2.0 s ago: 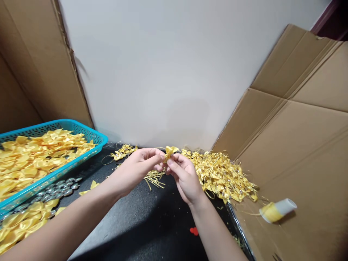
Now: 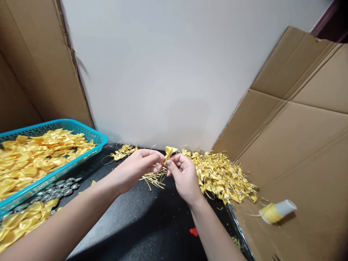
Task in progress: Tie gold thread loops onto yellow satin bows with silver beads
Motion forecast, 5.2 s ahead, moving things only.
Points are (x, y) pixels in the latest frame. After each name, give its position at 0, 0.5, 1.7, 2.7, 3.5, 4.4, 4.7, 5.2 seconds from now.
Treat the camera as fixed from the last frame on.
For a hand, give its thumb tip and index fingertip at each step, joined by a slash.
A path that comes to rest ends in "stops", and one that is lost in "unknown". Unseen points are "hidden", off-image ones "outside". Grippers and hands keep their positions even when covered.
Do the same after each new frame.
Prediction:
yellow satin bow with silver bead and gold loop: (169, 152) (168, 154) (169, 154) (169, 159) (167, 166) (164, 222) (167, 233) (166, 230)
needle with gold thread: hidden hidden hidden (175, 156) (192, 161) (178, 188) (191, 209) (188, 210)
left hand: (164, 160)/(163, 167) (165, 163)/(159, 170) (162, 162)/(157, 168) (166, 163)/(161, 168) (162, 171)/(157, 174) (167, 222)/(161, 216) (169, 234)/(166, 231) (164, 237)/(161, 234)
right hand: (165, 160)/(167, 164) (165, 162)/(166, 167) (166, 162)/(165, 172) (184, 149)/(182, 153) (222, 144)/(222, 146) (188, 167)/(187, 170) (212, 183)/(211, 183) (212, 184)/(213, 187)

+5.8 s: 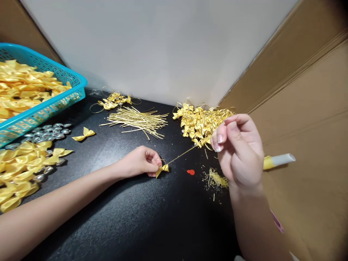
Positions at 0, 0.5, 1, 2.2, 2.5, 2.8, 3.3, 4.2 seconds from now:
yellow satin bow with silver bead and gold loop: (163, 170) (163, 169) (163, 168) (172, 166) (174, 165) (167, 150) (163, 158) (168, 149)
needle with gold thread: (186, 152) (185, 152) (189, 155) (176, 138) (174, 136) (171, 138) (165, 140) (170, 139)
left hand: (162, 170)/(160, 170) (164, 166)/(162, 168) (164, 168)/(160, 168) (175, 146)/(174, 156) (177, 148)/(177, 156) (167, 136)/(167, 143) (166, 143)/(167, 151) (166, 152)/(174, 143)
right hand: (228, 120)/(229, 125) (221, 124)/(223, 127) (229, 130)/(231, 135) (168, 139)/(169, 140) (178, 129)/(176, 125) (170, 140)/(165, 142) (166, 141)/(160, 137) (177, 143)/(177, 149)

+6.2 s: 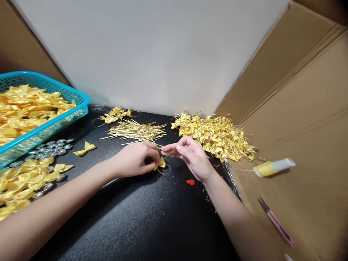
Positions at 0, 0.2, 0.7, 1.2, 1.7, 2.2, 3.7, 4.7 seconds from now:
yellow satin bow with silver bead and gold loop: (160, 163) (160, 163) (161, 163) (161, 167) (162, 164) (161, 166) (155, 168) (159, 194)
needle with gold thread: (168, 154) (169, 166) (169, 160) (177, 151) (177, 144) (177, 143) (177, 149) (174, 157)
left hand: (155, 163)/(157, 167) (155, 163)/(158, 167) (160, 158)/(162, 161) (172, 162)/(170, 157) (171, 157)/(171, 159) (165, 159)/(164, 158) (162, 160)/(168, 147) (164, 186)/(159, 188)
right hand: (176, 145)/(180, 150) (172, 146)/(177, 150) (175, 143)/(178, 146) (177, 141)/(178, 143) (183, 136)/(183, 138) (187, 135)/(188, 137) (207, 126)/(208, 129) (175, 137)/(176, 140)

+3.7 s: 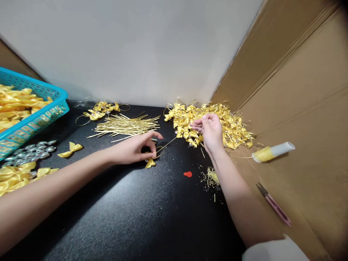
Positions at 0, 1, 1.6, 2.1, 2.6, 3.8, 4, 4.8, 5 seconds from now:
yellow satin bow with silver bead and gold loop: (150, 163) (155, 189) (158, 195) (158, 196) (158, 197) (157, 198) (156, 198) (161, 177) (158, 179)
needle with gold thread: (170, 142) (168, 151) (159, 156) (159, 156) (159, 156) (159, 156) (160, 160) stops
pink thread snips: (274, 204) (274, 204) (271, 202) (208, 197) (175, 202) (218, 186) (254, 181) (252, 184) (252, 184)
left hand: (156, 155)/(162, 141) (160, 181)/(154, 184) (161, 189)/(161, 191) (160, 195)/(165, 189) (160, 197)/(166, 189) (157, 193)/(165, 183) (149, 163)/(152, 156) (157, 178)/(156, 187) (157, 184)/(154, 186)
right hand: (202, 115)/(204, 118) (169, 130)/(170, 132) (270, 202)/(274, 199) (216, 199)/(211, 195) (178, 199)/(185, 211) (216, 185)/(216, 190) (250, 178)/(256, 184) (166, 173)/(165, 189) (164, 175)/(162, 188)

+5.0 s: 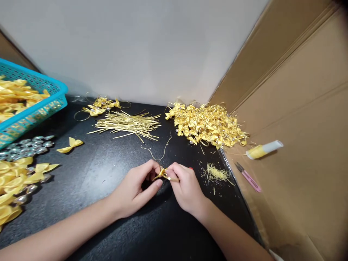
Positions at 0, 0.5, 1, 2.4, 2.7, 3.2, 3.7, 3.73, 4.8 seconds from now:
yellow satin bow with silver bead and gold loop: (162, 173) (164, 173) (164, 174) (163, 174) (163, 176) (165, 174) (163, 178) (163, 178) (164, 182)
left hand: (162, 178)/(159, 180) (158, 179)/(158, 186) (157, 177)/(156, 187) (159, 180)/(151, 192) (159, 181)/(152, 192) (153, 174)/(145, 190) (152, 181)/(153, 182) (151, 179)/(153, 182) (161, 176)/(162, 181)
right hand: (168, 170)/(166, 182) (166, 179)/(165, 181) (171, 177)/(175, 188) (166, 179)/(168, 184) (166, 177)/(170, 188) (172, 177)/(175, 188) (168, 178)/(172, 191) (168, 178)/(172, 191) (168, 181)/(170, 190)

